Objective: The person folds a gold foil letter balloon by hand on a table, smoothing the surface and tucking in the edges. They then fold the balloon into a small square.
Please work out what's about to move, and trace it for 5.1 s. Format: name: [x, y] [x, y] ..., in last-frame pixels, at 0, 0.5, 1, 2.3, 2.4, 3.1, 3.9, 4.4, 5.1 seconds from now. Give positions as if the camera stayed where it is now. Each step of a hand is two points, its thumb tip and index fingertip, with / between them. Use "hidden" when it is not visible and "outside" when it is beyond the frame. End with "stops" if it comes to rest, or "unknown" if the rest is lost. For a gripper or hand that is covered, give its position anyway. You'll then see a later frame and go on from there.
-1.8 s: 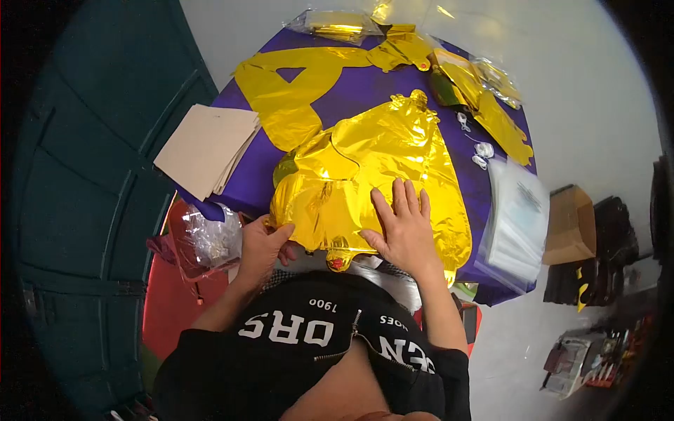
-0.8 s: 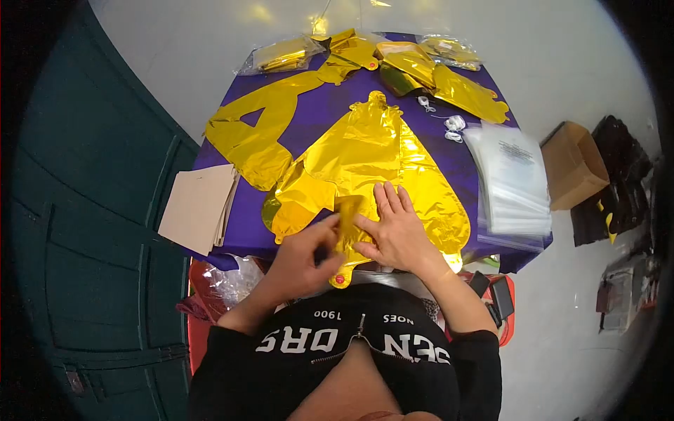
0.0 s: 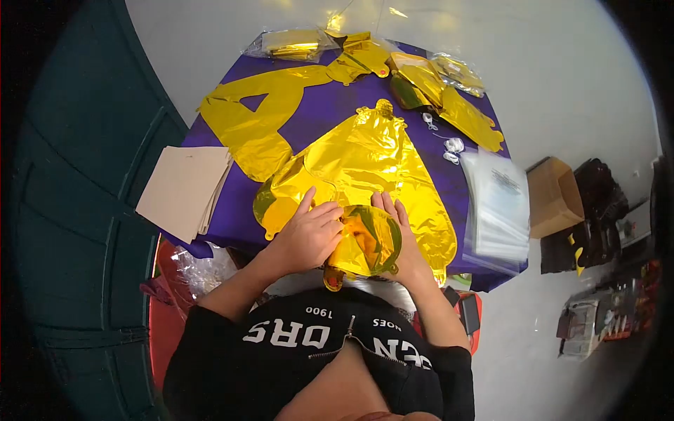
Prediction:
gold foil letter balloon: [360, 189] [355, 191] [358, 189] [353, 189] [355, 189] [368, 188] [380, 192] [374, 193] [379, 194]
left hand: [336, 240]/[339, 228] [336, 252]/[337, 233] [346, 260]/[347, 216] [274, 189]/[263, 185] [278, 187]/[265, 185] [313, 171]/[306, 171] [348, 178]/[353, 156] [350, 202]/[354, 156] [363, 192]/[366, 161]
right hand: [362, 251]/[362, 212] [433, 224]/[433, 193] [372, 230]/[380, 190] unknown

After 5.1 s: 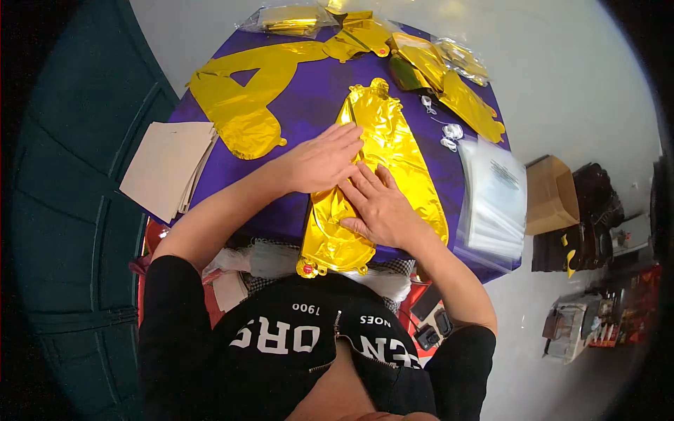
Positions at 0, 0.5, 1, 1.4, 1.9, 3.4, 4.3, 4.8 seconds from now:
gold foil letter balloon: [369, 177] [369, 180] [365, 177] [352, 176] [355, 179] stops
left hand: [351, 173]/[357, 141] [354, 206]/[361, 149] [351, 212]/[370, 160] [349, 212]/[367, 160] [341, 201]/[358, 146] [305, 152]/[335, 141] [300, 187]/[331, 182] [300, 190]/[329, 182]
right hand: [345, 221]/[345, 180] [437, 214]/[448, 214] [441, 208]/[443, 206] [386, 191]/[379, 166] [398, 168]/[403, 140] [369, 217]/[361, 187] [389, 255]/[373, 210] [365, 247]/[350, 225]

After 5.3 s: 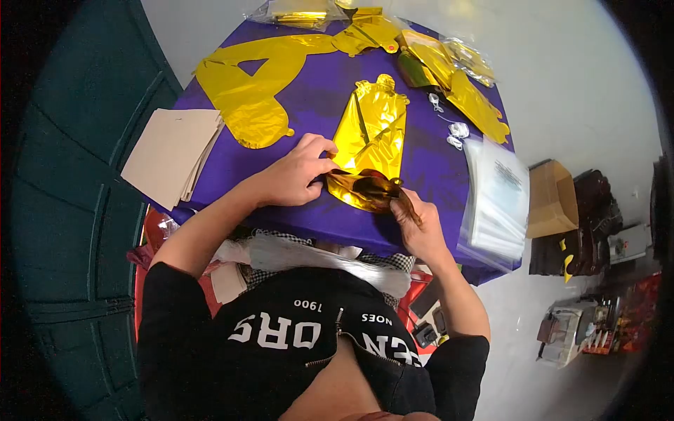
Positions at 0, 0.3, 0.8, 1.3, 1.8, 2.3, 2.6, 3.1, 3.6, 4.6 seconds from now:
gold foil letter balloon: [370, 153] [369, 153] [355, 181] [356, 183] [366, 146] [365, 164] [362, 167] [361, 166] [362, 182] [365, 230]
left hand: [315, 184]/[335, 172] [326, 181]/[333, 171] [322, 189]/[323, 181] [322, 203]/[321, 197] [328, 172]/[323, 153] [331, 190]/[323, 159] [326, 193]/[315, 156] [370, 215]/[369, 166] [368, 232]/[372, 180] [316, 265]/[310, 261]
right hand: [391, 208]/[387, 197] [391, 206]/[383, 192] [411, 213]/[411, 191] [387, 223]/[385, 213] [388, 198]/[411, 164] [393, 213]/[418, 173] [393, 214]/[411, 173] [389, 211]/[404, 173] [388, 265]/[390, 281] [377, 269]/[363, 268]

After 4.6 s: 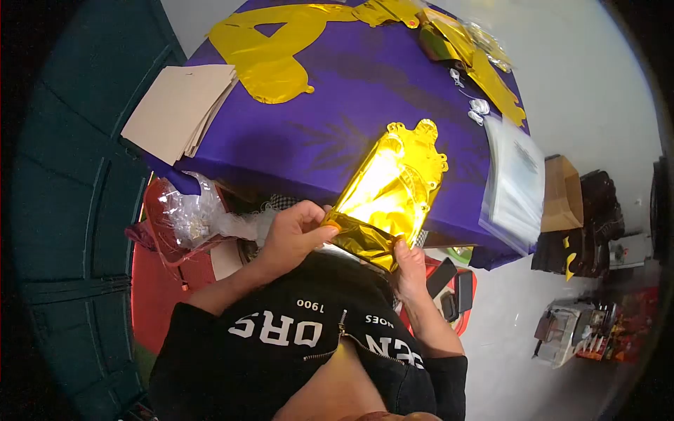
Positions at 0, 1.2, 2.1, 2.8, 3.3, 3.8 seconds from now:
gold foil letter balloon: [388, 195] [388, 193] [382, 200] [365, 209] [363, 222] [360, 229]
left hand: [333, 231]/[325, 226] [331, 225]/[327, 222] [333, 225]/[334, 224] [327, 216]/[331, 224] [335, 210]/[346, 213] [335, 212]/[350, 209]
right hand: [398, 239]/[383, 238] [392, 241]/[368, 234] [384, 247]/[364, 241] [383, 240]/[379, 260] [387, 231]/[379, 236] [387, 236]/[377, 225]

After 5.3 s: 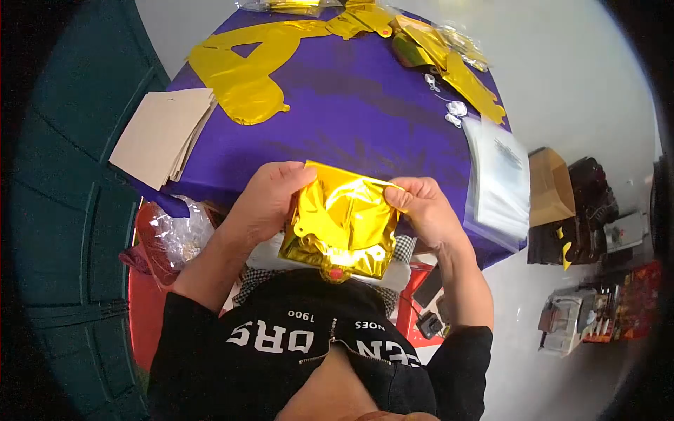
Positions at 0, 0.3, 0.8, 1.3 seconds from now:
gold foil letter balloon: [341, 219] [354, 183] [365, 154] [366, 139]
left hand: [311, 170]/[328, 176] [323, 154]/[339, 157] [339, 145]/[349, 143] [346, 137]/[355, 134]
right hand: [383, 189]/[374, 201] [395, 158]/[388, 171] [418, 134]/[417, 131] [366, 191]/[369, 169]

